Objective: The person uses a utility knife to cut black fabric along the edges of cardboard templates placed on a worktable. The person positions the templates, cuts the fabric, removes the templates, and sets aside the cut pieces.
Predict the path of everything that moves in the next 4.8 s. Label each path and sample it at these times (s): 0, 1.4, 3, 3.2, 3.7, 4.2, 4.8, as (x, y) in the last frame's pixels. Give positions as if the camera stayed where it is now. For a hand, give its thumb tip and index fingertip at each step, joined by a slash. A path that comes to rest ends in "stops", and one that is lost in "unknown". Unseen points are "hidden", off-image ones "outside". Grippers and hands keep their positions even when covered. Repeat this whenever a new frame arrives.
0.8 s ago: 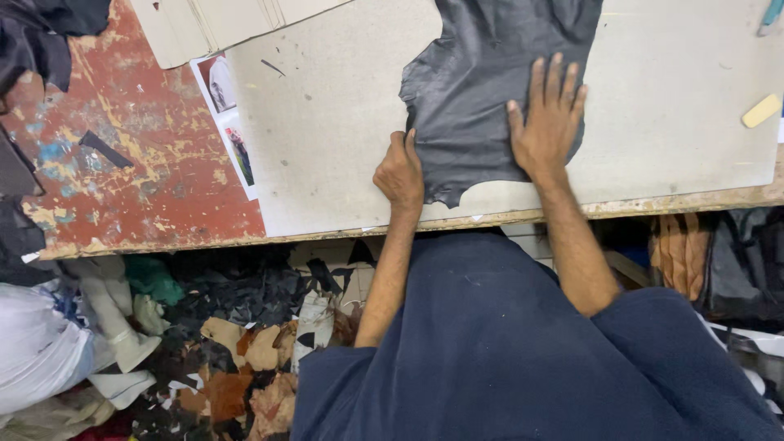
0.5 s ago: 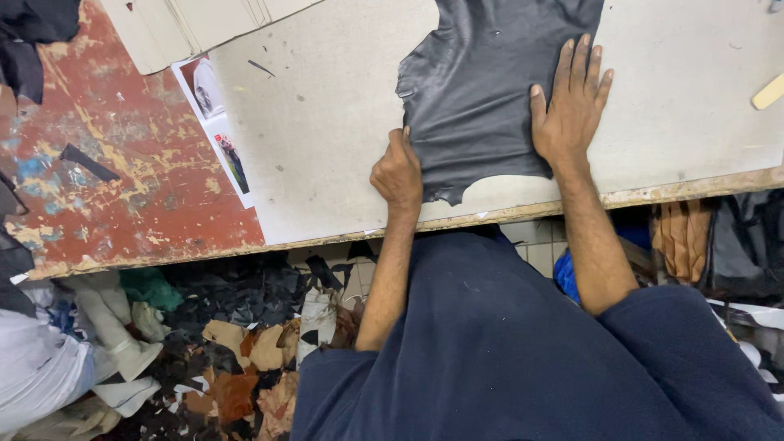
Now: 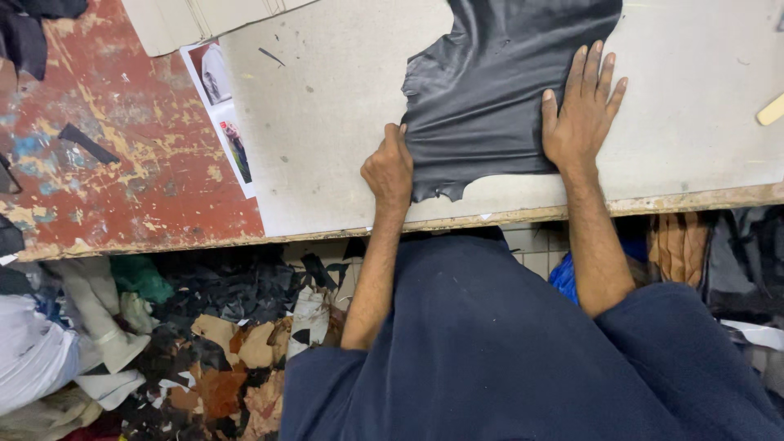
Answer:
black leather piece: (508, 67) outside (488, 5) stops
left hand: (402, 129)/(397, 139) (442, 39)/outside (485, 155)/(519, 103) (472, 172)/(502, 122) (548, 156)/(551, 141) (551, 153)/(579, 131) (431, 76)/(352, 60)
right hand: (548, 90)/(588, 53) (555, 179)/(531, 126) unknown

